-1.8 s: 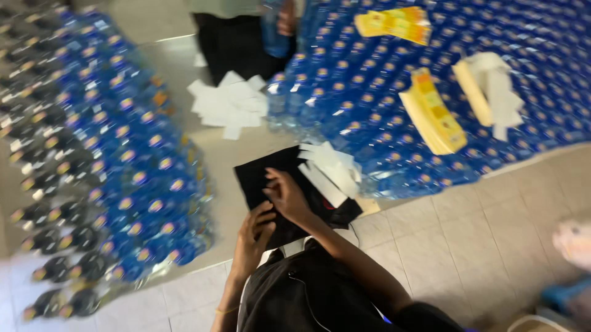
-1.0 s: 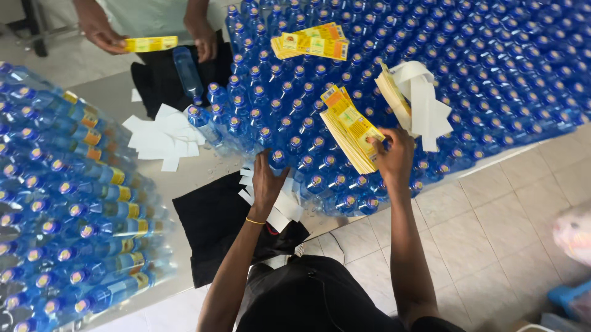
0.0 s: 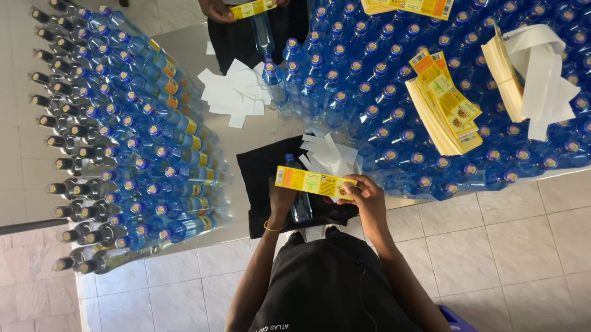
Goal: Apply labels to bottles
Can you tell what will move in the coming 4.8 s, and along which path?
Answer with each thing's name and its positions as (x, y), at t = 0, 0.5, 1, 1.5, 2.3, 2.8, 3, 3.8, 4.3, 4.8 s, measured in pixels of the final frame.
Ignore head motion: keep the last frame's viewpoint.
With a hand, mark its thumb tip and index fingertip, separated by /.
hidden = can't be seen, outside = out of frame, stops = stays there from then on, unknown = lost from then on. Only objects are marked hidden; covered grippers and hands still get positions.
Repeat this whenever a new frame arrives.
yellow label: (316, 183) (268, 203) (267, 203) (279, 212) (273, 209) (295, 203) (294, 203) (363, 187) (335, 195) (288, 211)
white backing paper strip: hidden hidden hidden hidden hidden (292, 225) (299, 207) (318, 156) (329, 161) hidden
left hand: (296, 181)/(293, 177) (255, 186)/(257, 185) (279, 205)/(277, 201) (290, 208)/(292, 204) (272, 196)/(262, 180) (277, 217)/(281, 209) (298, 221)/(306, 202) (291, 145)/(296, 143) (312, 175)/(331, 190) (278, 208)/(280, 210)
right hand: (345, 184)/(345, 178) (304, 231)/(294, 230) (279, 209)/(277, 189) (292, 212)/(295, 194) (328, 210)/(326, 198) (323, 200)/(321, 200) (317, 205)/(317, 202) (403, 200)/(405, 196) (337, 222)/(331, 218) (336, 211)/(338, 189)

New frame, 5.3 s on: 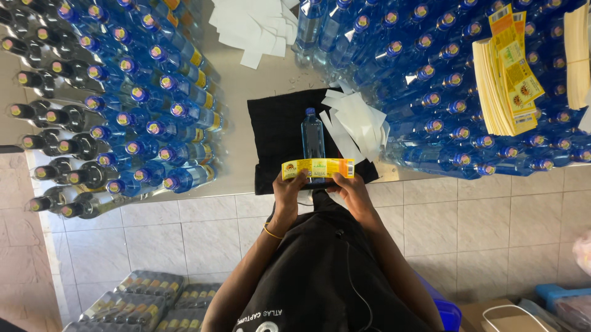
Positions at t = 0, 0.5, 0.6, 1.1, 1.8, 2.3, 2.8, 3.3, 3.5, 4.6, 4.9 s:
blue plastic bottle: (314, 144) (314, 144) (314, 144) (314, 144) (314, 144) (310, 145) (305, 171) (295, 170) (311, 172) (285, 150) (229, 149)
yellow label: (318, 169) (315, 168) (315, 168) (315, 168) (315, 169) (314, 170) (326, 206) (321, 188) (335, 193) (280, 163) hidden
left hand: (308, 170)/(298, 169) (304, 169)/(290, 166) (304, 168)/(290, 166) (304, 168)/(292, 167) (308, 168)/(293, 166) (291, 164)/(287, 159) (299, 153)/(304, 126) (292, 130)/(281, 116) (300, 151)/(293, 113) (279, 220)/(251, 160) (256, 229)/(238, 187)
right hand: (332, 173)/(331, 167) (324, 169)/(328, 169) (324, 168)/(328, 168) (324, 169)/(327, 170) (323, 168)/(330, 164) (318, 181)/(338, 156) (361, 174)/(344, 144) (312, 199)/(327, 154) (327, 210)/(332, 159) (273, 183)/(275, 153) (227, 156)/(233, 130)

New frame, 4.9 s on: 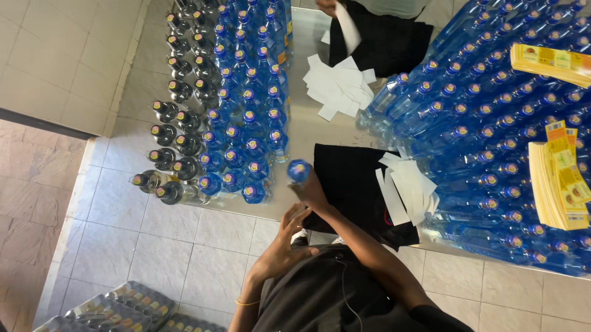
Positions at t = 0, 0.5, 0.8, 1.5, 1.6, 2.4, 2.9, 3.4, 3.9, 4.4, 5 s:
blue plastic bottle: (300, 177) (296, 155) stops
blue plastic bottle: (384, 100) (384, 100) (389, 95) (357, 191) (360, 200) (369, 194) stops
yellow label: hidden (570, 169) (575, 167) (542, 158) (504, 164) (376, 200) (376, 205) (382, 211) (390, 201) (401, 218) (419, 208)
left hand: (318, 251)/(311, 209) (348, 170)/(349, 160) (389, 103)/(386, 65) (363, 175)/(346, 170) (370, 186)/(352, 179) (348, 188)/(349, 194) (363, 207)/(363, 201) (379, 211)/(379, 207) (371, 192)/(373, 187) (400, 208)/(397, 185) (414, 219)/(412, 205)
right hand: (287, 185)/(299, 164) (360, 186)/(376, 171) (574, 212)/(588, 211) (562, 199)/(564, 199) (528, 201)/(528, 200) (390, 231)/(398, 217) (369, 219)/(378, 197) (374, 217)/(378, 199) (411, 226)/(408, 226) (411, 220)/(407, 215) (414, 213)/(406, 211)

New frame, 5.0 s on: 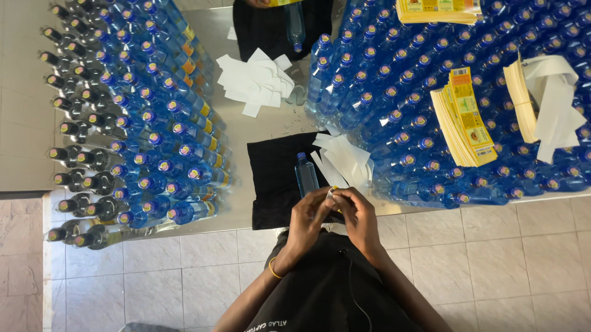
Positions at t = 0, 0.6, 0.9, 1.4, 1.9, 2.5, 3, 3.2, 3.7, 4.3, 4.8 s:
blue plastic bottle: (307, 181) (307, 181) (307, 181) (307, 181) (307, 181) (307, 181) (307, 181) (307, 181) (307, 181) (300, 179) (299, 199)
yellow label: (332, 193) (361, 201) (392, 186) (374, 185) (307, 201) (309, 205) (312, 203) (312, 204) (311, 204) (309, 200) (308, 222)
white backing paper strip: hidden hidden (334, 156) (348, 153) hidden hidden hidden hidden hidden hidden hidden
left hand: (335, 203)/(334, 189) (346, 186)/(349, 188) (313, 146)/(316, 146) (328, 176)/(343, 183) (295, 195)/(298, 197) (302, 208)/(298, 213) (304, 206)/(300, 212) (304, 207)/(300, 213) (305, 206)/(300, 212) (272, 210)/(288, 206) (314, 193)/(299, 161)
right hand: (336, 196)/(330, 196) (359, 196)/(353, 194) (428, 214)/(423, 208) (362, 218)/(353, 213) (384, 186)/(371, 180) (322, 203)/(327, 202) (324, 201)/(327, 203) (324, 201)/(327, 204) (322, 201)/(325, 203) (321, 212)/(332, 192) (322, 191)/(328, 166)

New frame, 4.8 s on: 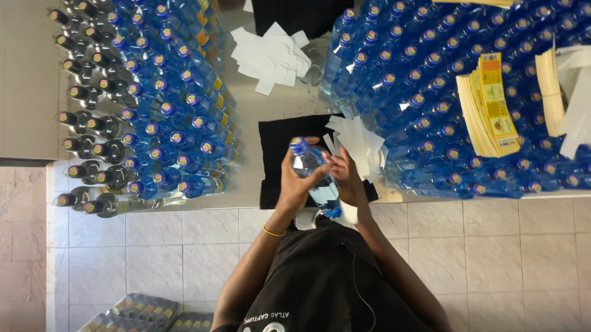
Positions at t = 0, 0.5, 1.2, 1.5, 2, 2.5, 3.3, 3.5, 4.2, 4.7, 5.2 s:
blue plastic bottle: (317, 177) (308, 168) (318, 145) (319, 148) (267, 162) (223, 166) stops
yellow label: (331, 198) (325, 193) (315, 197) (308, 192) (250, 178) (252, 172) (254, 162) stops
blue plastic bottle: hidden hidden hidden hidden hidden hidden (402, 150) (401, 153) (309, 179) (313, 174) (313, 174)
yellow label: hidden hidden hidden hidden hidden (485, 98) (498, 94) (498, 91) (473, 98) (321, 169) (313, 166)
left hand: (334, 171)/(317, 138) (296, 145)/(296, 130) (305, 178)/(302, 143) (322, 190)/(294, 151) (268, 230)/(244, 185) (248, 205)/(251, 192) (415, 163)/(422, 141) (408, 164)/(403, 141) (317, 159)/(302, 147) (287, 146)/(290, 143) (300, 165)/(302, 161)
right hand: (337, 172)/(344, 147) (324, 200)/(321, 170) (331, 189)/(334, 150) (329, 190)/(325, 158) (257, 183)/(258, 171) (243, 180)/(245, 161) (496, 124)/(515, 116) (489, 118)/(505, 115) (490, 140)/(491, 133) (346, 195)/(338, 190) (338, 193)/(344, 179)

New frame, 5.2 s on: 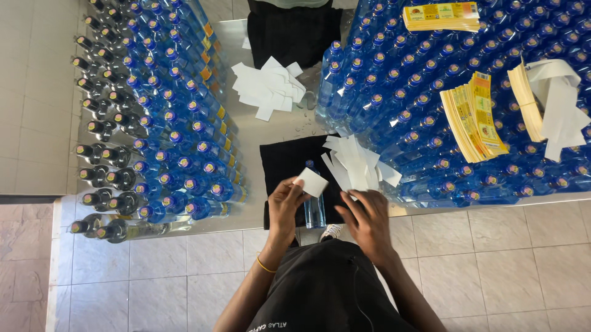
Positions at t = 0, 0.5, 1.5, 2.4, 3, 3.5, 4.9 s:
yellow label: (312, 183) (324, 197) (336, 196) (316, 187) (350, 192) (372, 209) (371, 169)
left hand: (300, 183)/(302, 180) (319, 196)/(319, 194) (332, 200)/(331, 194) (308, 178)/(308, 174) (339, 201)/(345, 185) (366, 185)/(367, 193) (341, 175)/(351, 178)
right hand: (337, 208)/(342, 193) (319, 205)/(321, 189) (343, 192)/(340, 189) (364, 207)/(359, 208) (356, 190)/(353, 188) (372, 192)/(371, 188) (370, 206)/(362, 205)

